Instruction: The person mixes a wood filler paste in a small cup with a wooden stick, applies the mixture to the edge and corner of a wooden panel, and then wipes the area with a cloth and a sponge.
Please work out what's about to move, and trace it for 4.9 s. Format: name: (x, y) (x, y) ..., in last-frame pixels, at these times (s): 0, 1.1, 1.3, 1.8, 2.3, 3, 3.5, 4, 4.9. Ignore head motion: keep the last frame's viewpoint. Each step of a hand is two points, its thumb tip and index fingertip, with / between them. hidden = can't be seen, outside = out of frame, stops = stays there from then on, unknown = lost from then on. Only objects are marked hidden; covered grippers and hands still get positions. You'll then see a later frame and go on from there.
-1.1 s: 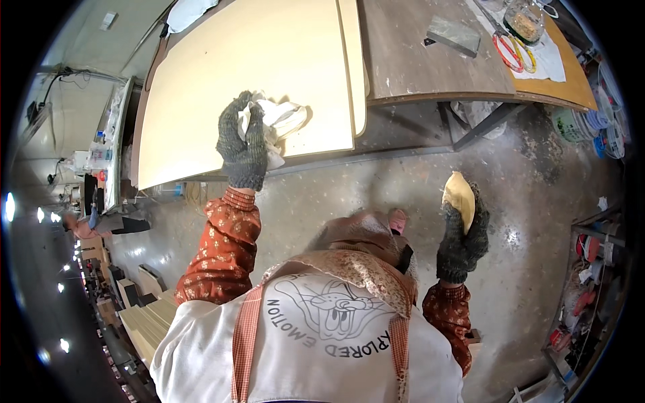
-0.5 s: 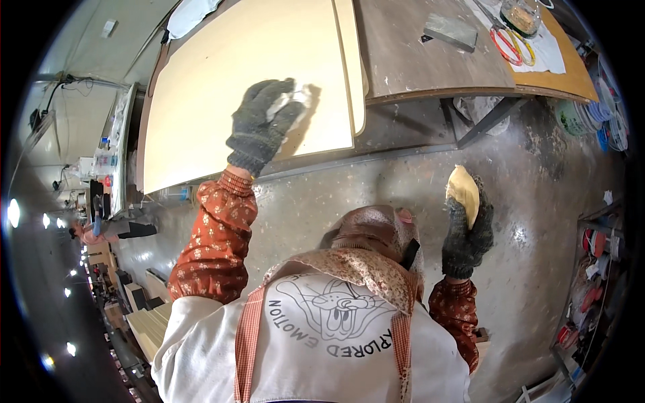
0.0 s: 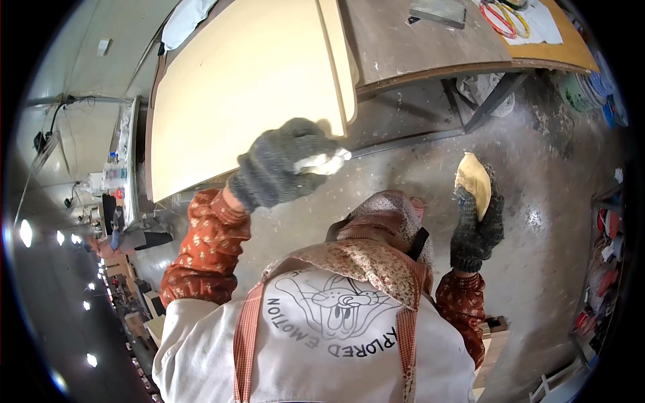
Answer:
crumpled white cloth: (322, 162) (345, 190) (346, 176) (281, 205) (281, 209) (286, 209) (294, 207) (303, 183) (326, 171)
yellow sponge: (474, 182) (477, 187) (477, 186) (383, 166) (395, 139) (377, 129) (356, 157) (377, 152) (376, 147)
left hand: (324, 166)/(332, 134) (339, 191)/(365, 173) (339, 189)/(363, 165) (294, 221)/(296, 191) (292, 218)/(292, 191) (297, 216)/(296, 192) (298, 205)/(299, 185) (317, 184)/(302, 166) (338, 173)/(325, 155)
right hand: (472, 195)/(487, 176) (473, 200)/(486, 183) (471, 197)/(484, 181) (397, 175)/(392, 146) (410, 147)/(390, 119) (398, 132)/(369, 110) (392, 160)/(356, 144) (400, 161)/(372, 148) (401, 154)/(379, 146)

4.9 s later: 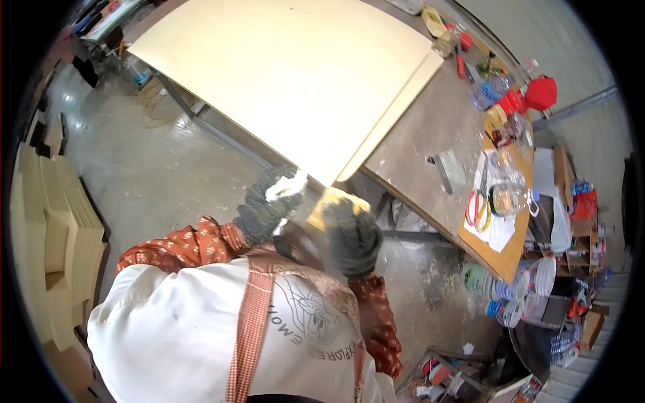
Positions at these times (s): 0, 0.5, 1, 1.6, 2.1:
crumpled white cloth: (286, 188) (343, 234) (263, 197) (282, 227) (282, 241)
yellow sponge: (334, 208) (416, 251) (465, 243) (482, 167) (473, 167)
left hand: (294, 197)/(296, 178) (347, 232)/(356, 224) (269, 200)/(274, 186) (278, 210)/(276, 203) (271, 224)/(266, 217)
right hand: (342, 225)/(339, 211) (408, 255)/(424, 251) (470, 250)/(479, 247) (490, 170)/(497, 167) (480, 168)/(484, 163)

